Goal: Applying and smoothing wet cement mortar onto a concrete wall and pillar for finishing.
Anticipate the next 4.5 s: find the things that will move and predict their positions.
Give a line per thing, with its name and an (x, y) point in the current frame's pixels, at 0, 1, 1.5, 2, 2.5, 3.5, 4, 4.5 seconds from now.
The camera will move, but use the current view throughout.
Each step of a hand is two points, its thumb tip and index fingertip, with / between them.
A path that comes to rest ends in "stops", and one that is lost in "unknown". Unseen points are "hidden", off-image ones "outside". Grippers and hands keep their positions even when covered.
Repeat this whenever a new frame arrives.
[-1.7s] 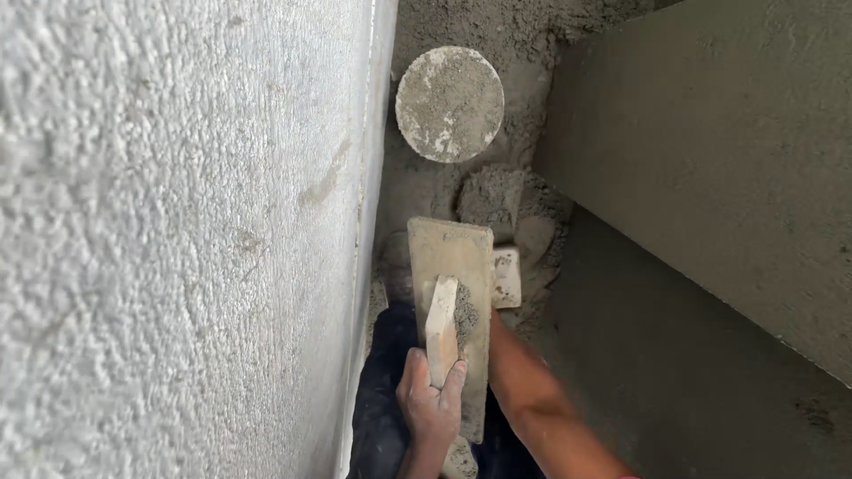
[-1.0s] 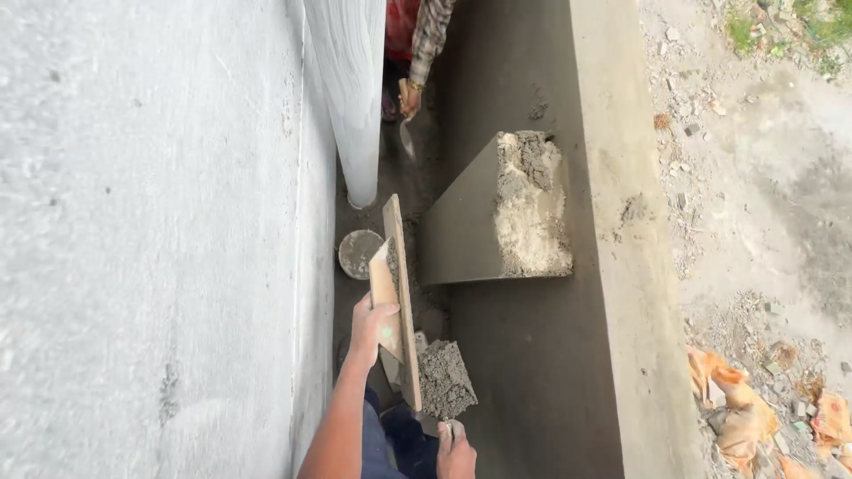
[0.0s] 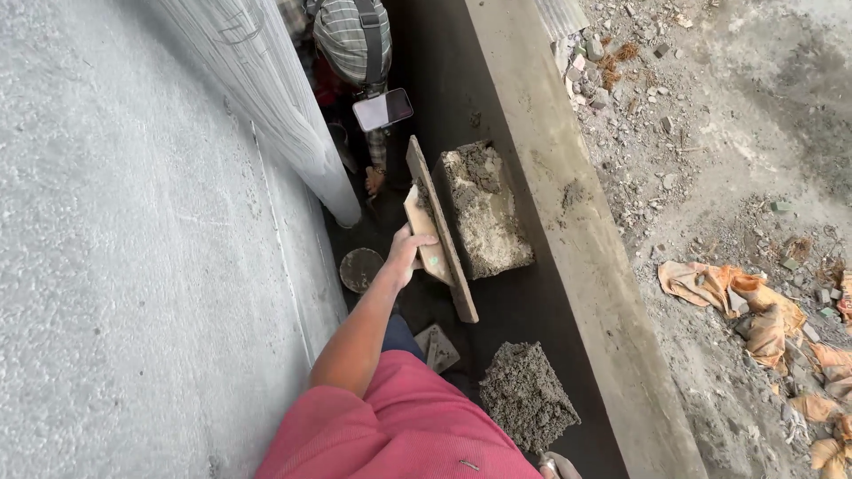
wooden plastering float: (437, 232) (441, 232) (441, 230) (439, 228) (435, 214) (428, 206) (421, 172) (425, 210)
steel masonry trowel: (531, 404) (520, 379) (513, 360) (509, 352) (482, 281) (466, 203) (440, 183) (492, 297)
left hand: (432, 239)/(430, 225) (439, 232)/(437, 224) (440, 231)/(437, 222) (441, 230)/(438, 221) (442, 230)/(437, 221) (438, 227)/(437, 221) (422, 223)/(430, 224) (428, 239)/(433, 227)
right hand: (538, 476)/(536, 461) (521, 432)/(520, 431) (516, 415)/(514, 412) (514, 405)/(510, 406) (490, 328)/(479, 332) (484, 239)/(473, 260) (472, 222)/(456, 234) (484, 344)/(491, 345)

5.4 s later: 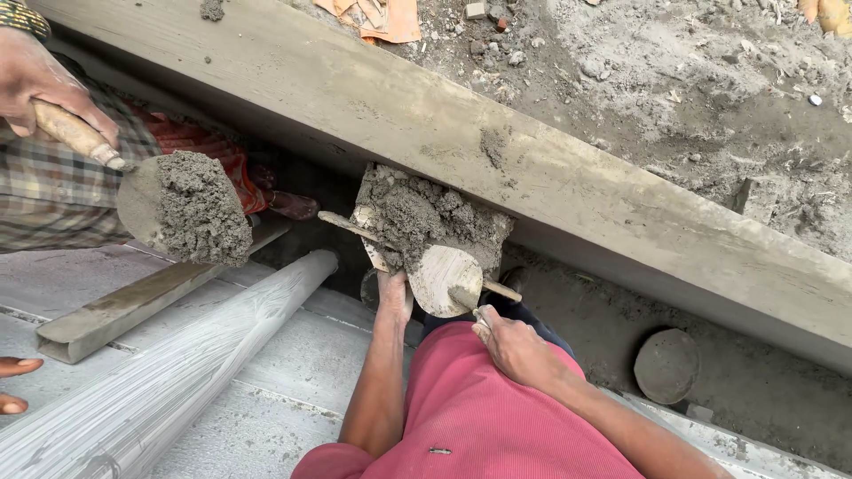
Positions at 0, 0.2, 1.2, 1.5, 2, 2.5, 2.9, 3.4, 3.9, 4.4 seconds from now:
wooden plastering float: (389, 249) (405, 251) (406, 259) (402, 253) (393, 240) (393, 240) (389, 241) (420, 252) (424, 246) (398, 278)
steel masonry trowel: (450, 285) (451, 301) (481, 275) (455, 290) (432, 242) (431, 255) (438, 281) (449, 286) (471, 268) (485, 276)
left hand: (413, 273)/(397, 243) (417, 258)/(412, 242) (417, 271)/(398, 246) (417, 265)/(408, 249) (422, 267)/(404, 242) (422, 268)/(409, 242) (417, 256)/(414, 239) (429, 259)/(418, 242) (436, 266)/(424, 244) (415, 285)/(405, 288)
right hand: (479, 329)/(486, 318) (497, 337)/(505, 328) (510, 317)/(511, 313) (490, 327)/(490, 323) (458, 288)/(462, 270) (462, 290)/(471, 280) (471, 316)/(477, 306) (504, 304)/(501, 320) (524, 303)/(517, 314) (529, 323)/(526, 327)

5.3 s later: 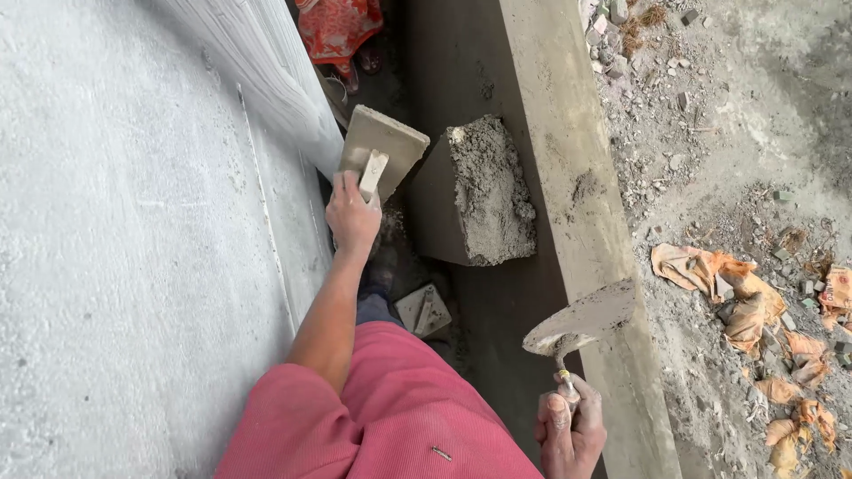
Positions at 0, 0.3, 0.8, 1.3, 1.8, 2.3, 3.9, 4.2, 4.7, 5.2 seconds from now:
wooden plastering float: (377, 160) (405, 227) (441, 247) (450, 235) (453, 237) (454, 237) (460, 227) stops
steel masonry trowel: (572, 327) (574, 346) (590, 355) (586, 342) (581, 334) (573, 322) hidden hidden hidden (547, 340)
left hand: (372, 190)/(355, 177) (396, 216)/(383, 197) (435, 230)/(423, 212) (445, 217)/(432, 201) (447, 219)/(434, 204) (451, 220)/(438, 205) (456, 223)/(439, 228) stops
right hand: (555, 396)/(559, 383) (558, 419)/(557, 400) (569, 423)/(569, 408) (568, 412)/(568, 395) (564, 404)/(565, 389) (557, 392)/(560, 379) unknown

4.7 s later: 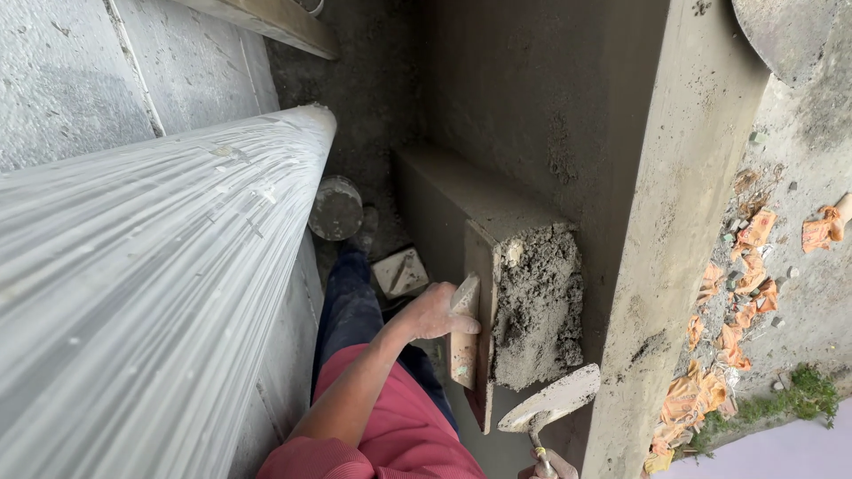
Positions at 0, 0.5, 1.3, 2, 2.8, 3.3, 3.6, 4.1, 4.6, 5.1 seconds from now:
wooden plastering float: (474, 329) (472, 332) (470, 341) (467, 337) (467, 332) (473, 328) (469, 332) (469, 329) (472, 335) (469, 304)
steel masonry trowel: hidden (533, 398) (502, 476) (507, 477) (511, 463) (509, 452) (510, 456) (497, 435) (480, 447) (484, 406)
left hand: (473, 331)/(454, 324) (472, 335)/(454, 324) (477, 329)/(477, 308) (474, 323)/(472, 294) (475, 325)/(472, 302) stops

